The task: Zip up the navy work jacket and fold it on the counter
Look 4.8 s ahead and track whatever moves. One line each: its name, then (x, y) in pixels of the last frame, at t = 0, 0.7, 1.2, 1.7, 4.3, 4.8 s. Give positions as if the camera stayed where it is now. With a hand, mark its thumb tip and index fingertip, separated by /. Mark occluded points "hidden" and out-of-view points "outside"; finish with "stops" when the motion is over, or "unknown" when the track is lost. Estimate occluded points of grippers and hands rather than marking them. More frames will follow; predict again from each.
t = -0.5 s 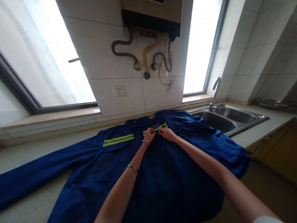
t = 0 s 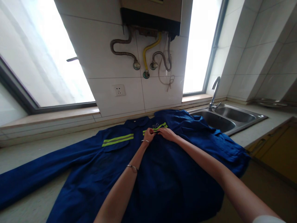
navy work jacket with reflective stripes: (142, 170) (141, 171) (141, 172) (140, 174) (139, 177) (140, 172)
left hand: (156, 134)/(153, 131) (158, 136)/(155, 132) (154, 134)/(154, 129) (199, 170)/(193, 150) unknown
right hand: (159, 133)/(157, 132) (159, 134)/(158, 133) (159, 134)/(157, 130) (172, 122)/(171, 119) (166, 145)/(156, 134) (180, 132)/(176, 126)

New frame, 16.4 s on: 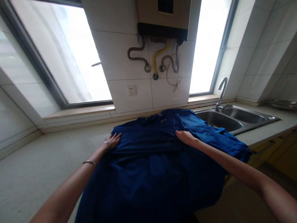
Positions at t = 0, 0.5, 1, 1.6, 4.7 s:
left hand: (120, 138)/(121, 133) (133, 139)/(133, 134) (139, 155)/(135, 155) (121, 167)/(119, 166) unknown
right hand: (177, 135)/(178, 135) (165, 146)/(164, 137) (172, 134)/(170, 130) (173, 127)/(174, 129) unknown

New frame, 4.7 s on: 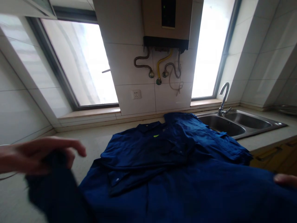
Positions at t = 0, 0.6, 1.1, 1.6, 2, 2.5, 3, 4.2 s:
navy work jacket with reflective stripes: hidden (143, 152) (144, 151) (145, 151) (144, 151) (144, 152) (144, 162) (145, 162)

